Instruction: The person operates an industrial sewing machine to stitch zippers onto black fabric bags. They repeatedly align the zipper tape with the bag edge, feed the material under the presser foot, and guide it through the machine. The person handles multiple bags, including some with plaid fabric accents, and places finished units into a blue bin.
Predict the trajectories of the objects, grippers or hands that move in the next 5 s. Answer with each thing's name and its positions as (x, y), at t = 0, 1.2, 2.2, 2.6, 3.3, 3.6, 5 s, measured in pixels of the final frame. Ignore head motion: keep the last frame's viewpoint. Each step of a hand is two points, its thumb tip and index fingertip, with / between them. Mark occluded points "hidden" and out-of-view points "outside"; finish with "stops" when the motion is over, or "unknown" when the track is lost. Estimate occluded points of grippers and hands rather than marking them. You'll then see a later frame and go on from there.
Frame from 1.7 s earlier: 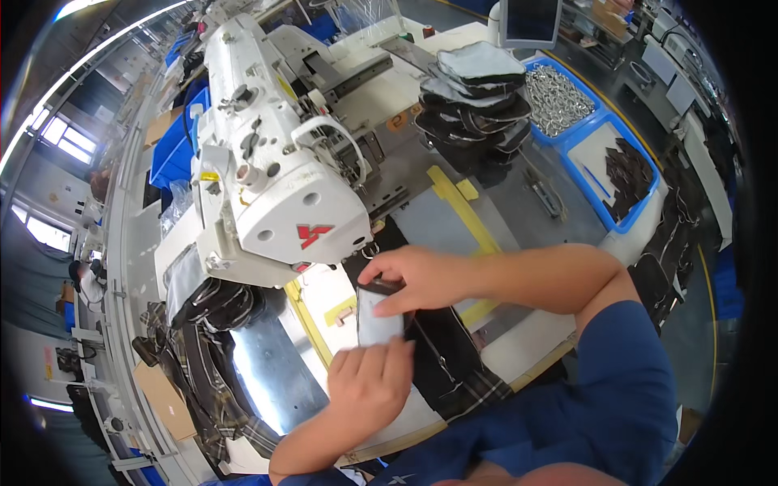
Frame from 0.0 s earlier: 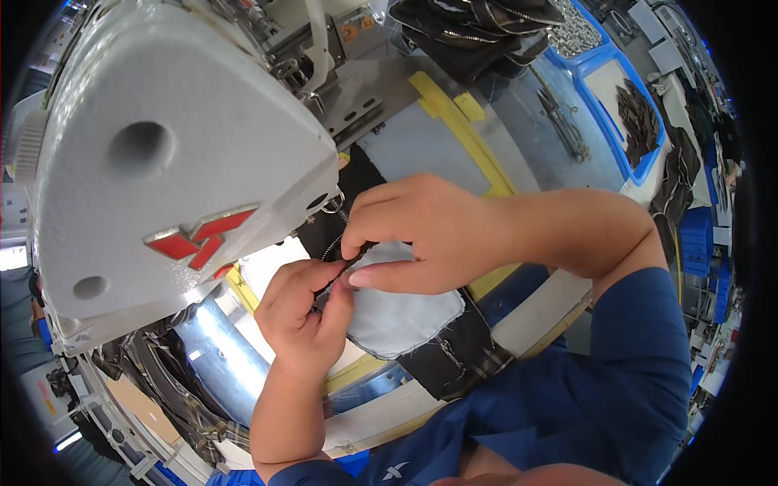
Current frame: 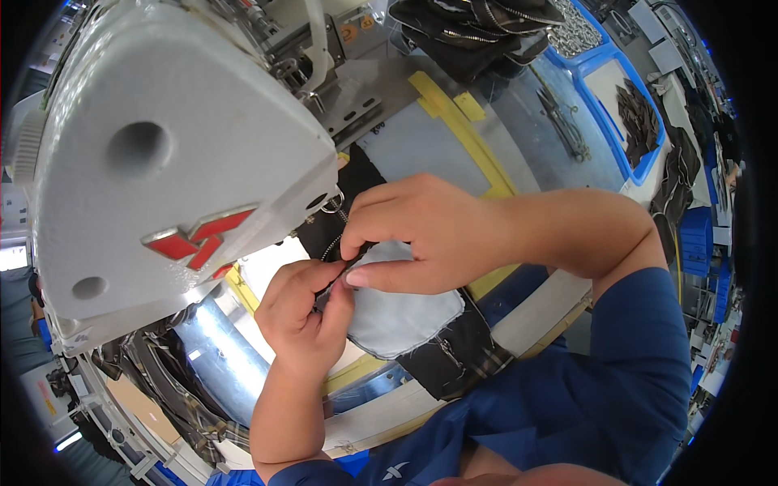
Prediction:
black zippered bag panel with plaid ends: (432, 352) (440, 352) (410, 304) (408, 305) (411, 306) (409, 301) (415, 297)
black bag end piece with pale lining: (399, 306) (393, 300) (343, 258) (341, 259) (349, 250) (352, 248) (360, 243)
left hand: (341, 277)/(334, 268) (333, 257)/(325, 259) (291, 215)/(277, 201) (291, 213)/(277, 195) (293, 217)/(281, 201) (297, 218)/(275, 203) (333, 311)/(306, 267)
right hand: (367, 273)/(360, 255) (359, 238)/(364, 234) (331, 182)/(347, 169) (332, 183)/(341, 169) (339, 177)/(358, 164) (340, 174)/(360, 163) (348, 175)/(366, 167)

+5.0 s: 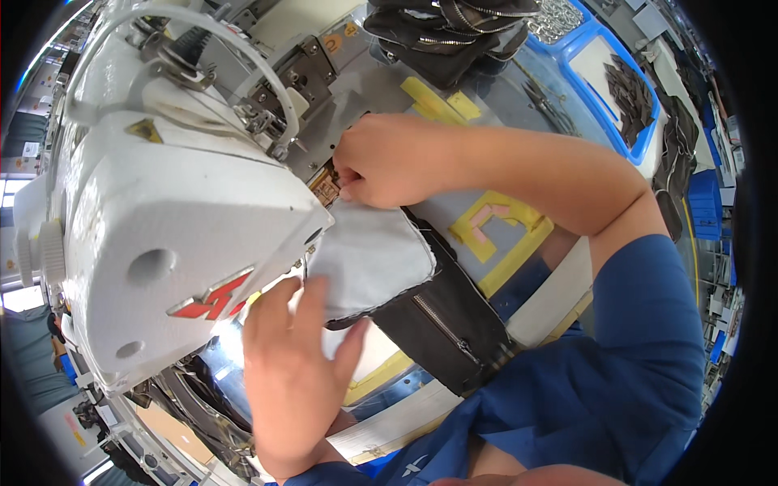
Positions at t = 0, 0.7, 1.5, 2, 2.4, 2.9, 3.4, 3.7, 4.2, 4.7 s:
black zippered bag panel with plaid ends: (425, 304) (425, 305) (424, 308) (426, 311) (427, 302) (428, 303) (452, 286) (384, 347) (478, 443) (286, 467)
black bag end piece with pale lining: (368, 258) (383, 256) (379, 259) (378, 259) (383, 245) (369, 243) (383, 209) (196, 400) outside (500, 470)
left hand: (348, 324)/(319, 287) (391, 309)/(368, 240) (388, 311)/(366, 249) (387, 317)/(367, 255) (390, 316)/(376, 243) (392, 314)/(375, 244) (410, 268)/(388, 249) (179, 434)/(158, 417) (468, 424)/(464, 391) unknown
right hand: (350, 192)/(366, 182) (354, 187)/(363, 180) (361, 191)/(371, 186) (361, 196)/(364, 190) (359, 181)/(372, 175) (356, 192)/(365, 180) (380, 168)/(392, 152) (460, 311)/(456, 270) (513, 442)/(495, 420) (482, 420)/(451, 388)

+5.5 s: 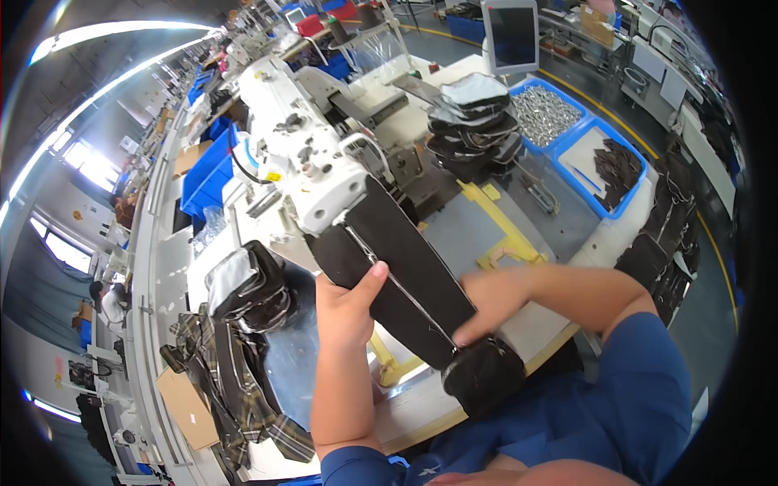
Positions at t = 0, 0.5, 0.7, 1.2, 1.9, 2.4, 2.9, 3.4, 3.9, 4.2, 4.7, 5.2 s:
black zippered bag panel with plaid ends: (395, 279) (430, 299) (444, 300) (451, 298) (450, 312) (453, 315) (435, 292) (435, 283) (429, 283) (423, 296) (411, 298) (419, 302)
black bag end piece with pale lining: (483, 374) (489, 369) (493, 361) (496, 359) (498, 354) (500, 354) (500, 352) (496, 351) (490, 343) stops
left hand: (383, 264)/(377, 244) (418, 286)/(405, 273) (425, 291)/(409, 269) (449, 323)/(433, 291) (427, 309)/(432, 302) (430, 307)/(437, 304) (437, 319)/(440, 316) (427, 335)/(438, 330) (410, 324)/(416, 311) (418, 338)/(427, 322) (425, 342)/(435, 333) (413, 346)/(390, 331)
right hand: (455, 340)/(444, 322) (412, 255)/(414, 252) (418, 268)/(419, 259) (448, 303)/(435, 277) (433, 296)/(410, 262) (438, 293)/(427, 276) (449, 303)/(439, 295) (436, 304)/(430, 288) (445, 293)/(407, 234) (441, 281)/(436, 277) (453, 314)/(446, 303) (452, 317)/(452, 302)

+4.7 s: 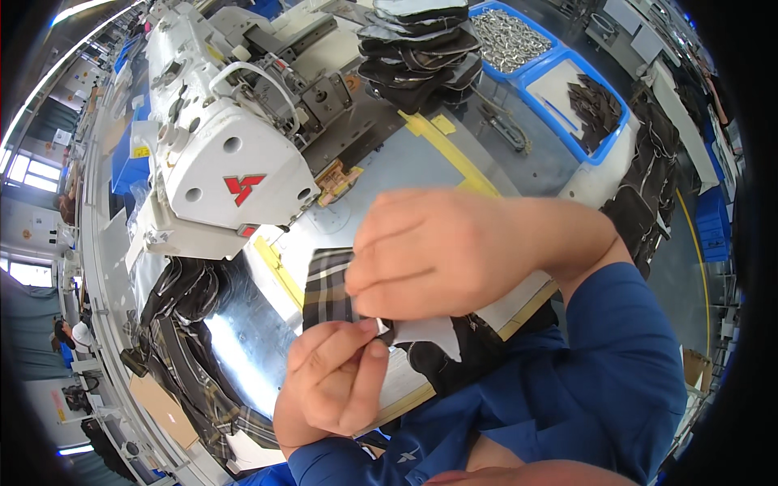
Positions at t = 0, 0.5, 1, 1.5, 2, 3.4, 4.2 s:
black zippered bag panel with plaid ends: (340, 292) (351, 301) (351, 297) (355, 305) (381, 326) (396, 316) (399, 321)
black bag end piece with pale lining: (450, 350) (449, 356) (446, 371) (445, 369) (449, 358) stops
left hand: (370, 339)/(379, 338) (349, 366)/(315, 349) (353, 358)/(343, 341) (359, 350)/(352, 342) (321, 310)/(330, 299) (389, 289)/(374, 274) (390, 299)/(371, 286)
right hand: (401, 311)/(389, 301) (400, 319)/(398, 300) (403, 343)/(404, 324) (400, 345)/(393, 331) (367, 306)/(365, 283) (378, 297)/(380, 279) (380, 307)/(382, 289)

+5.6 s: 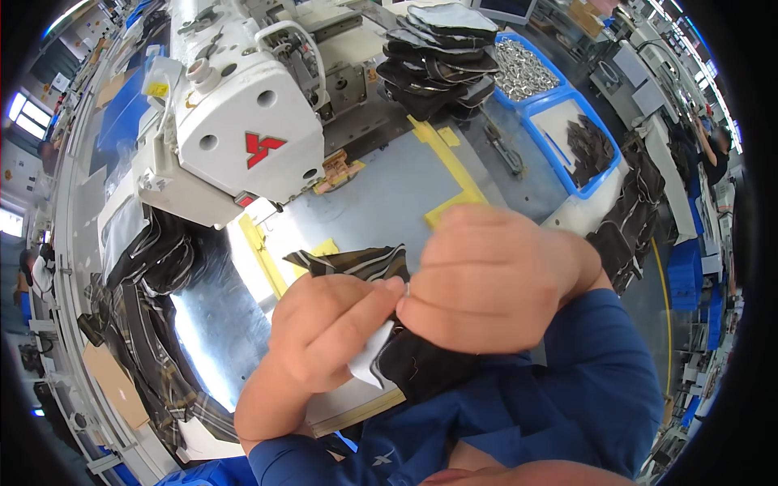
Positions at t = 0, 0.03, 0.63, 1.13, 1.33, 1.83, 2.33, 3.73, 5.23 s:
black zippered bag panel with plaid ends: (377, 267) (379, 267) (375, 272) (390, 272) (392, 273) (396, 272) (392, 270) (383, 260) (389, 255)
black bag end piece with pale lining: (423, 362) (423, 360) (442, 364) (447, 358) (446, 354) (439, 330) (436, 319) (442, 346) (426, 328)
left hand: (386, 319)/(393, 289) (385, 315)/(390, 283) (336, 201)/(333, 194) (377, 265)/(343, 204) (382, 265)/(346, 202) (388, 270)/(351, 204) (389, 271)/(350, 206) (375, 267)/(346, 202) (389, 267)/(365, 217)
right hand: (426, 319)/(423, 303) (426, 314)/(424, 297) (352, 199)/(356, 202) (363, 198)/(383, 192) (365, 200)/(382, 189) (376, 247)/(370, 209) (371, 236)/(366, 210) (572, 134)/(572, 125) (367, 197)/(356, 188)

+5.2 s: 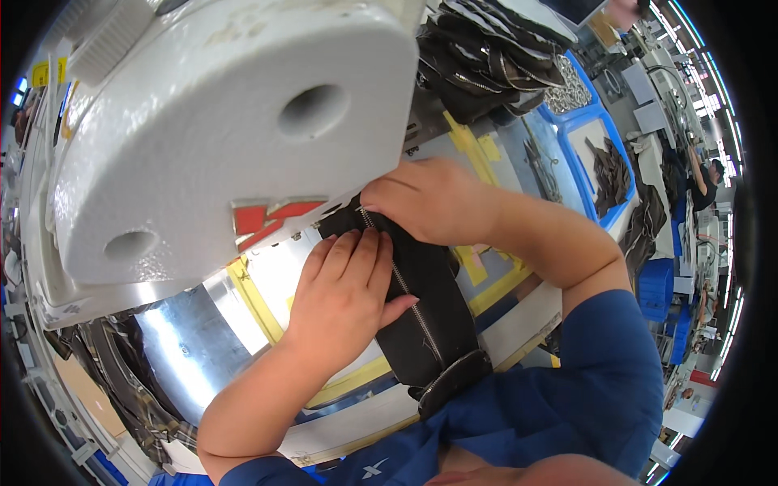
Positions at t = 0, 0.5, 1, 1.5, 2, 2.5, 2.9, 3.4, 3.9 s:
black zippered bag panel with plaid ends: (411, 292) (409, 289) (409, 286) (406, 293) (386, 311) (388, 316) (389, 313) (389, 317) (397, 292)
black bag end piece with pale lining: (452, 382) (451, 381) (454, 381) (461, 381) (443, 389) (439, 390) (438, 388) (443, 388) (455, 383)
small dark brown tab: hidden (368, 221) (360, 211) (360, 212) (333, 217) (332, 219) (337, 217) (334, 220) (364, 206)
left hand: (406, 300)/(382, 239) (405, 301)/(384, 239) (405, 301)/(365, 226) (396, 297)/(361, 227) (382, 293)/(337, 227) (383, 296)/(329, 234) (387, 300)/(332, 231) (384, 298)/(332, 229) (387, 306)/(351, 226)
right hand: (388, 214)/(376, 202) (392, 230)/(380, 217) (387, 225)/(379, 218) (396, 228)/(388, 219) (379, 229)/(374, 223) (369, 234)/(361, 226) (378, 230)/(369, 227) (376, 235)/(367, 233) (408, 235)/(401, 224)

